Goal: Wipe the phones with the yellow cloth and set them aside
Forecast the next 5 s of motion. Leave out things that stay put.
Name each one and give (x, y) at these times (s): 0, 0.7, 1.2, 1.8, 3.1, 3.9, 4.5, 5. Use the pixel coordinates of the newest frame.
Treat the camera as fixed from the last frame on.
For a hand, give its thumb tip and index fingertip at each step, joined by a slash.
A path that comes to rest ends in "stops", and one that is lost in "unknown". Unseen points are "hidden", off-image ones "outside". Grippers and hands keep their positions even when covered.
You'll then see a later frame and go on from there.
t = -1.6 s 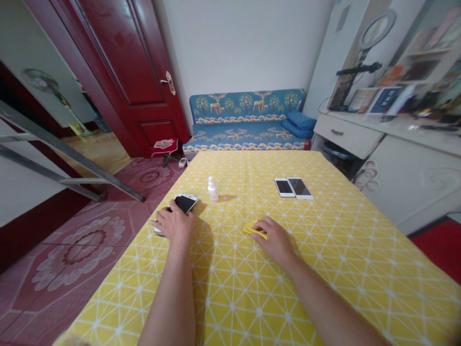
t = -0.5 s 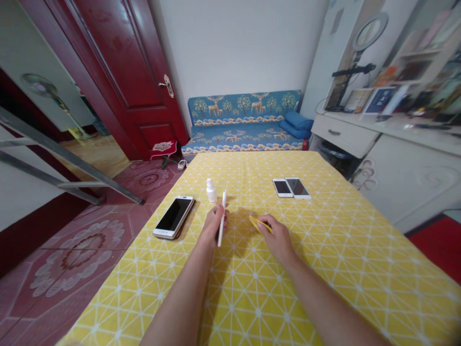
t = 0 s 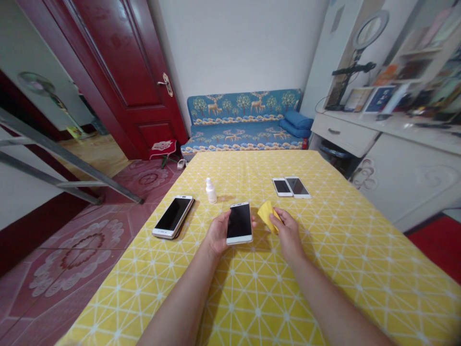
yellow cloth: (267, 214) (273, 214) (272, 215) (252, 218) (259, 211) (233, 235) (248, 221) (272, 213)
large white phone: (239, 223) (251, 227) (256, 235) (253, 240) (250, 235) (236, 215) (241, 217) (250, 231)
left hand: (235, 210)/(249, 212) (243, 217)/(256, 213) (253, 225)/(264, 215) (255, 225)/(260, 228) (247, 217)/(260, 226) (228, 208)/(238, 213) (239, 211)/(243, 206) (248, 218)/(252, 207)
right hand: (271, 214)/(271, 209) (274, 215)/(269, 207) (271, 216)/(264, 206) (263, 226)/(250, 219) (270, 219)/(258, 207) (247, 242)/(229, 238) (259, 232)/(246, 221) (274, 221)/(271, 206)

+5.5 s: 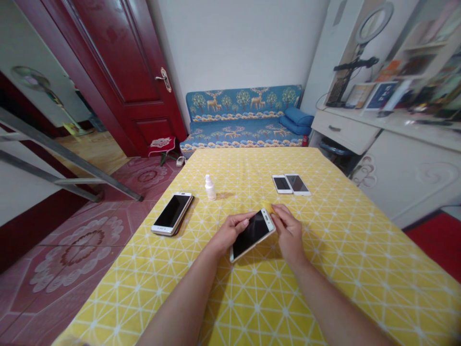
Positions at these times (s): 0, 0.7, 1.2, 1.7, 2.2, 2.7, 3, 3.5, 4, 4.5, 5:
yellow cloth: (270, 210) (269, 214) (262, 213) (233, 228) (235, 230) (244, 233) (260, 213) (266, 214) (259, 225) (258, 239) (258, 239)
large white phone: (252, 235) (245, 225) (247, 231) (241, 214) (233, 214) (240, 212) (252, 228) (249, 224) (229, 205) (242, 207) (237, 214)
left hand: (253, 221)/(260, 214) (242, 210)/(263, 216) (248, 214)/(262, 220) (236, 207)/(255, 212) (227, 205)/(245, 205) (232, 206)/(245, 207) (246, 213)/(259, 221) (241, 213)/(250, 216) (220, 204)/(226, 197) (235, 206)/(248, 206) (247, 211)/(254, 209)
right hand: (271, 214)/(265, 208) (271, 211)/(268, 206) (262, 217)/(256, 205) (244, 237)/(231, 230) (248, 237)/(233, 237) (255, 236)/(246, 237) (266, 219)/(257, 213) (266, 216)/(262, 211) (261, 227)/(256, 226) (257, 223)/(247, 233) (253, 228)/(249, 225)

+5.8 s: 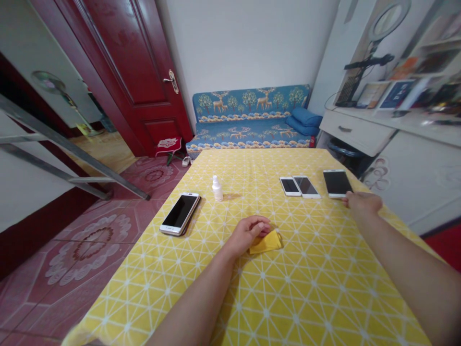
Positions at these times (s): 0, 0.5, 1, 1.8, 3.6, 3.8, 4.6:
yellow cloth: (267, 242) (267, 242) (267, 242) (260, 234) (261, 235) (260, 234) (282, 213)
large white phone: (337, 184) (324, 186) stops
pink-backed phone: (180, 212) (180, 212) (180, 212) (180, 212) (189, 196) (200, 200) (257, 217)
left hand: (268, 224)/(272, 224) (270, 224)/(272, 224) (269, 223)/(271, 223) (242, 209)/(245, 206) (201, 202)/(178, 198) unknown
right hand: (345, 194)/(344, 195) (337, 194)/(336, 198) (333, 194)/(333, 191) (258, 235)/(260, 235) (259, 235)/(261, 235) (259, 235)/(261, 235) (286, 210)/(280, 206)

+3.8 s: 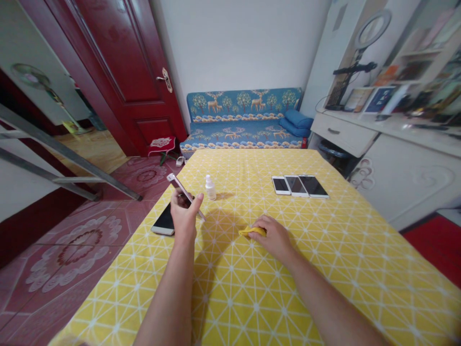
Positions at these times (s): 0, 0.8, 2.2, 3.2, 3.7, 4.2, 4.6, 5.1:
yellow cloth: (252, 232) (272, 211) (256, 217) (275, 206) (268, 207) (252, 218) (244, 225) (261, 207)
pink-backed phone: (193, 199) (249, 215) (244, 209) (264, 231) (262, 238) (256, 220) (246, 208) (260, 229)
right hand: (251, 232)/(253, 233) (276, 208)/(271, 205) (260, 223)/(254, 219) (276, 210)/(274, 200) (272, 215)/(266, 204) (259, 229)/(250, 220) (256, 235)/(244, 226) (268, 218)/(260, 206)

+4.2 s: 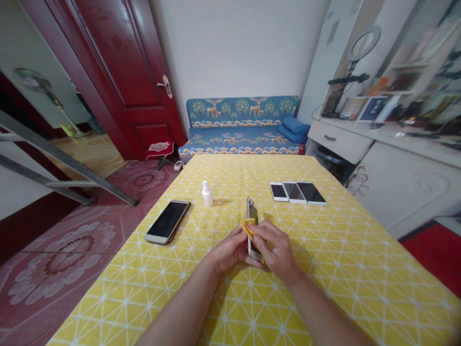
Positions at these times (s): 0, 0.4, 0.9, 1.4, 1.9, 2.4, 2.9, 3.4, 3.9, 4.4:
yellow cloth: (248, 227) (240, 234) (258, 215) (275, 215) (279, 210) (259, 224) (257, 220) (241, 239) (260, 226) (232, 238)
pink-backed phone: (253, 229) (242, 215) (257, 238) (256, 249) (252, 231) (244, 219) (242, 216) stops
left hand: (251, 230)/(257, 229) (238, 217)/(249, 222) (250, 227)/(267, 235) (249, 228)/(271, 254) (244, 228)/(251, 233) (237, 220)/(244, 224) (241, 220)/(244, 220) (240, 219)/(243, 225) (244, 222)/(247, 219) (241, 225)/(250, 222)
right hand: (256, 238)/(247, 228) (252, 244)/(240, 234) (265, 226)/(257, 213) (282, 219)/(274, 215) (280, 215)/(280, 206) (260, 230)/(257, 220) (265, 233)/(257, 222) (253, 246)/(238, 243) (263, 233)/(260, 220) (241, 246)/(229, 237)

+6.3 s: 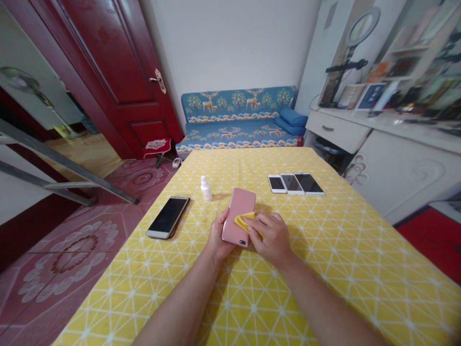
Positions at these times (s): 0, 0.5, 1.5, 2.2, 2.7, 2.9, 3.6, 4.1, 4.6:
yellow cloth: (244, 220) (257, 224) (247, 239) stops
pink-backed phone: (239, 216) (230, 208) (287, 207) (283, 204) (287, 207) (290, 208) (299, 202) (315, 208) (333, 211)
left hand: (231, 208)/(246, 207) (220, 202)/(241, 201) (249, 219)/(248, 206) stops
right hand: (251, 226)/(243, 219) (257, 217)/(255, 217) (300, 208)/(301, 209) (291, 210)/(294, 207) (297, 210)/(299, 212) (301, 211)/(305, 215) (312, 208)/(314, 210) (329, 213)/(337, 217) (346, 218)/(357, 222)

